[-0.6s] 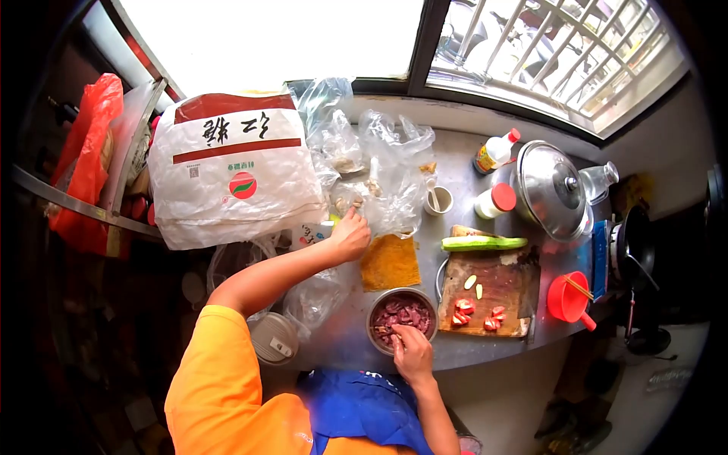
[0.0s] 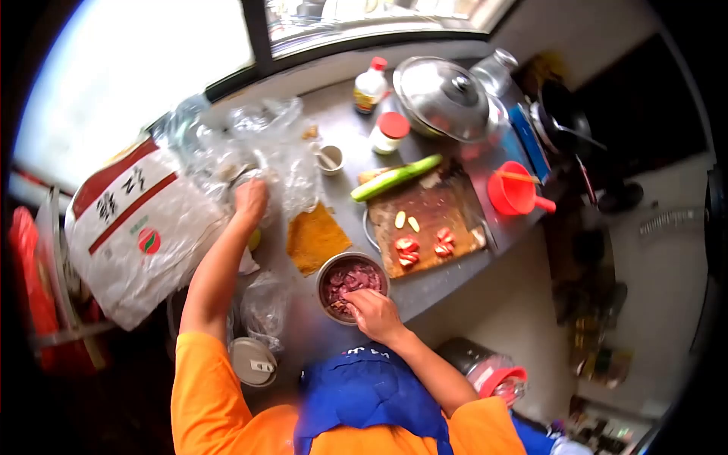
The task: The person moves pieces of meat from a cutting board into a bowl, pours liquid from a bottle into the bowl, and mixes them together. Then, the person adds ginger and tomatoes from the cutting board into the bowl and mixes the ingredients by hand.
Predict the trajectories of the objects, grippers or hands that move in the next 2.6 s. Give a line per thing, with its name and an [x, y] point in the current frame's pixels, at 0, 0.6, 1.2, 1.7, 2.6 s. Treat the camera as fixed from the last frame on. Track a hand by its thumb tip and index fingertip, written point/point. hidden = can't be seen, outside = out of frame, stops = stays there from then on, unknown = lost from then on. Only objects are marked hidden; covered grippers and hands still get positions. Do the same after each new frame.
left hand: [261, 189]/[260, 194] [258, 182]/[258, 185] [255, 183]/[253, 182] [258, 179]/[259, 181] [248, 184]/[252, 183]
right hand: [351, 306]/[348, 296] [354, 301]/[350, 288] [373, 288]/[359, 289] [354, 296]/[346, 294] [359, 296]/[363, 286]

